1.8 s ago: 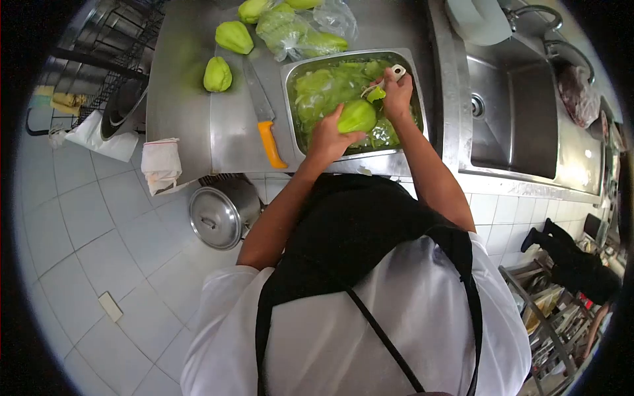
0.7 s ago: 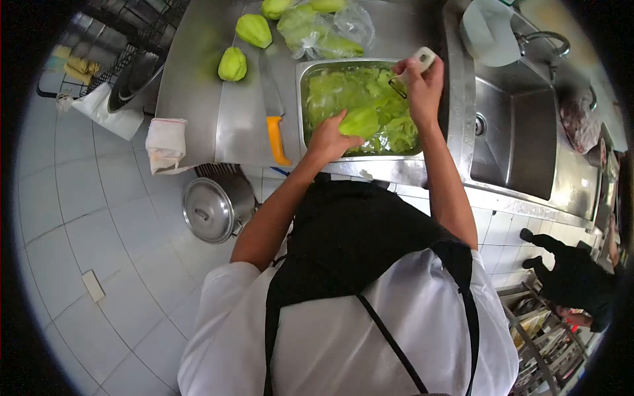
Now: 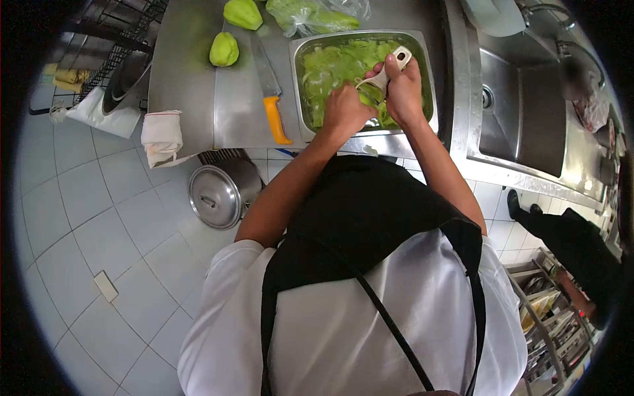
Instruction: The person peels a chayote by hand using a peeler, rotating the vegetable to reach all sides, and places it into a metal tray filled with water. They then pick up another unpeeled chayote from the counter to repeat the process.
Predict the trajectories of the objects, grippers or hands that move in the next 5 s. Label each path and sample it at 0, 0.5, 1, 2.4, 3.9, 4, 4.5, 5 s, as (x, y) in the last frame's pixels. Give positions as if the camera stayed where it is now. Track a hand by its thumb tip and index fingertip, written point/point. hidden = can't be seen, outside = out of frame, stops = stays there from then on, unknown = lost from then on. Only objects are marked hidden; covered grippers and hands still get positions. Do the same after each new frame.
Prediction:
white Y-shaped peeler: (389, 68) (395, 67) (396, 65) (389, 67) (416, 55) (417, 50) (422, 49) (426, 50)
left hand: (372, 112)/(354, 97) (377, 113)/(357, 102) (377, 113)/(359, 100) (372, 121)/(348, 89) (367, 119)/(350, 90) (367, 119)/(344, 86) (372, 102)/(354, 63) (381, 63)/(374, 62)
right hand: (388, 56)/(390, 57) (393, 56)/(397, 58) (398, 52)/(397, 55) (384, 55)/(399, 59) (408, 48)/(411, 44) (409, 49)/(413, 44) (422, 40)/(422, 39) (433, 38)/(430, 37)

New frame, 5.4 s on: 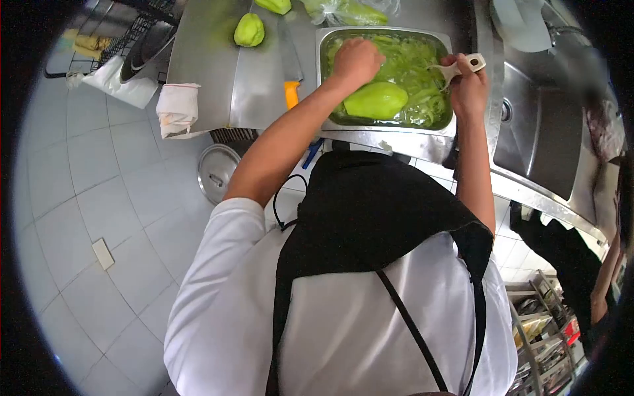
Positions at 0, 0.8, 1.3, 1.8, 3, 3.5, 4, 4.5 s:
green chayote: (375, 101) (375, 101) (375, 101) (375, 101) (393, 96) (382, 76) (394, 75) (394, 84)
white Y-shaped peeler: (460, 67) (485, 73) (485, 82) (492, 87) (454, 93) (433, 74) (426, 62) (430, 71)
left hand: (382, 67)/(374, 53) (383, 68)/(388, 50) (375, 63)/(376, 59) (372, 63)/(379, 55) (390, 116)/(395, 75) (391, 83)/(377, 60) (393, 90)/(383, 61) (395, 100)/(385, 72)
right hand: (459, 57)/(460, 57) (493, 62)/(492, 61) (492, 70)/(491, 70) (494, 77)/(494, 78) (459, 80)/(458, 81) (435, 62)/(435, 62) (438, 50)/(427, 50) (444, 59)/(433, 59)

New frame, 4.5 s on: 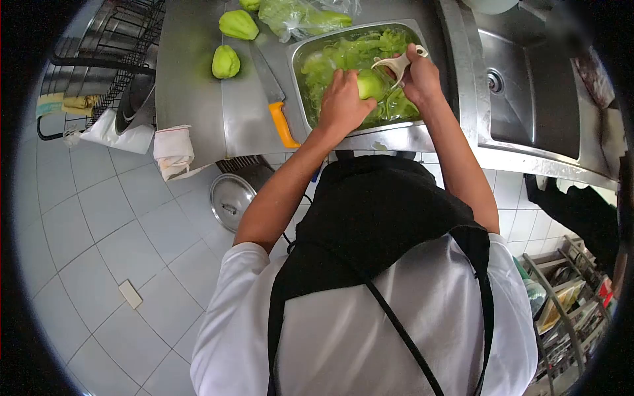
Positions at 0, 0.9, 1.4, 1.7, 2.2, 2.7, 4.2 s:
white Y-shaped peeler: (400, 62) (390, 62) (398, 58) (397, 58) (396, 53) (395, 58) (383, 50)
left hand: (371, 101)/(355, 76) (380, 97)/(361, 80) (388, 95)/(366, 78) (383, 99)/(361, 77) (381, 100)/(351, 77) (381, 111)/(353, 83) (374, 117)/(348, 87)
right hand: (411, 47)/(400, 50) (397, 41)/(390, 46) (401, 40)/(397, 48) (399, 42)/(395, 50) (396, 40)/(395, 45) (393, 44)/(393, 50) (380, 39)/(380, 43)

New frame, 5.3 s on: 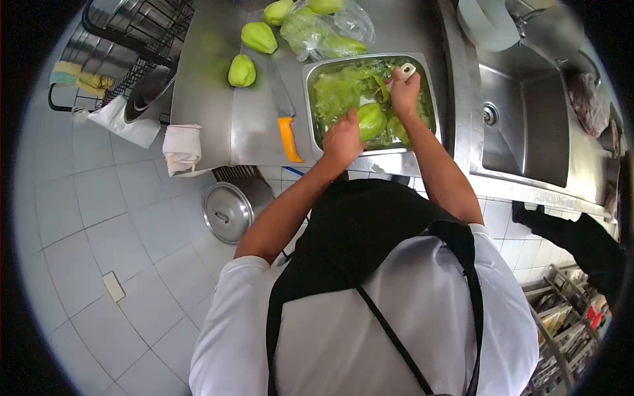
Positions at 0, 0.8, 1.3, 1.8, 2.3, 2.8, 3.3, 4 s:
green chayote: (369, 122) (372, 123) (372, 122) (369, 119) (375, 103) (374, 100) (375, 101) (384, 102)
white Y-shaped peeler: (398, 77) (392, 90) (403, 84) (401, 74) (404, 83) (400, 82) (397, 86) (403, 80)
left hand: (360, 142)/(350, 111) (361, 139)/(355, 110) (361, 141)/(355, 111) (362, 141)/(351, 111) (383, 116)/(366, 91) (383, 110)/(365, 88) (388, 112)/(365, 90) (392, 115)/(373, 94)
right hand: (396, 66)/(401, 70) (394, 76)/(393, 79) (400, 75)/(405, 78) (393, 75)/(398, 74) (402, 74)/(402, 76) (410, 65)/(406, 66) (405, 70)/(395, 73) (413, 62)/(406, 66)

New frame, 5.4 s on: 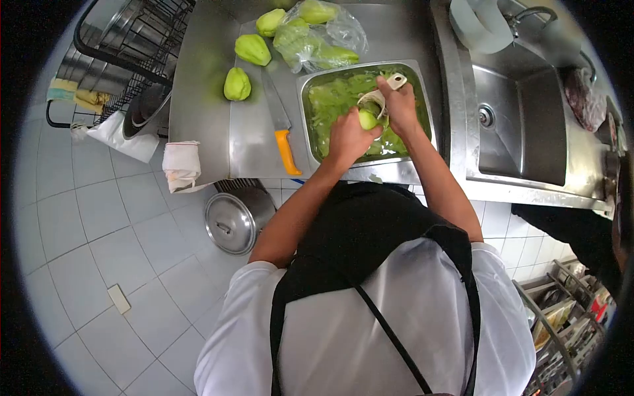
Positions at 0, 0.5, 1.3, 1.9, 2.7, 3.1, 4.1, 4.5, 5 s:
white Y-shaped peeler: (382, 92) (398, 89) (392, 89) (390, 88) (394, 87) (400, 86) (398, 92) (390, 90) (387, 84)
left hand: (380, 129)/(361, 117) (381, 133)/(361, 113) (370, 139)/(350, 116) (374, 139)/(353, 113) (366, 141)/(350, 116) (363, 138)/(347, 111) (367, 142)/(351, 115) (363, 143)/(349, 116) (364, 148)/(349, 121)
right hand: (383, 80)/(382, 85) (392, 79)/(395, 81) (385, 94)/(387, 87) (387, 99)/(382, 91) (385, 98)/(382, 90) (383, 94)/(387, 86) (387, 95)/(397, 88) (380, 93)/(384, 87) (378, 89)/(380, 85)

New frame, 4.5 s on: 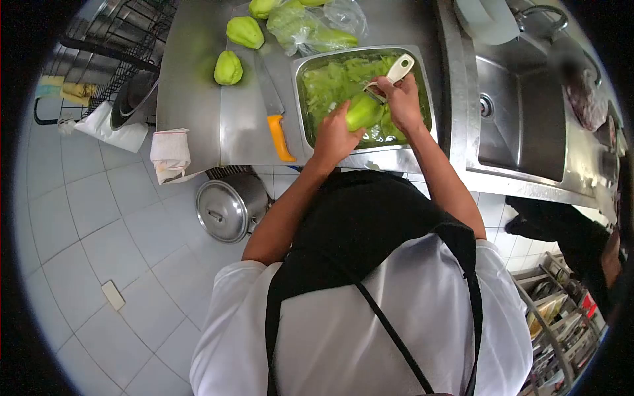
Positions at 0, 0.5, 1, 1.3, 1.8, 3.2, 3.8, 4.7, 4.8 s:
green chayote: (364, 112) (362, 111) (358, 114) (357, 113) (366, 94) (366, 106) (366, 103) (360, 113) (362, 114)
white Y-shaped peeler: (391, 76) (387, 70) (391, 73) (399, 60) (399, 61) (383, 76) (393, 67) (378, 79) (392, 74)
left hand: (362, 130)/(347, 101) (362, 135)/(347, 107) (357, 133)/(340, 104) (359, 129)/(338, 101) (367, 100)/(349, 85) (379, 115)/(357, 100) (378, 115)/(353, 94) (370, 126)/(350, 101) (367, 129)/(347, 104)
right hand: (381, 78)/(385, 72) (378, 74)/(380, 70) (378, 63)/(386, 58) (387, 71)/(395, 64) (389, 71)/(397, 67) (379, 74)/(377, 73) (382, 72)/(390, 70) (373, 77)/(375, 72) (382, 78)/(386, 74)

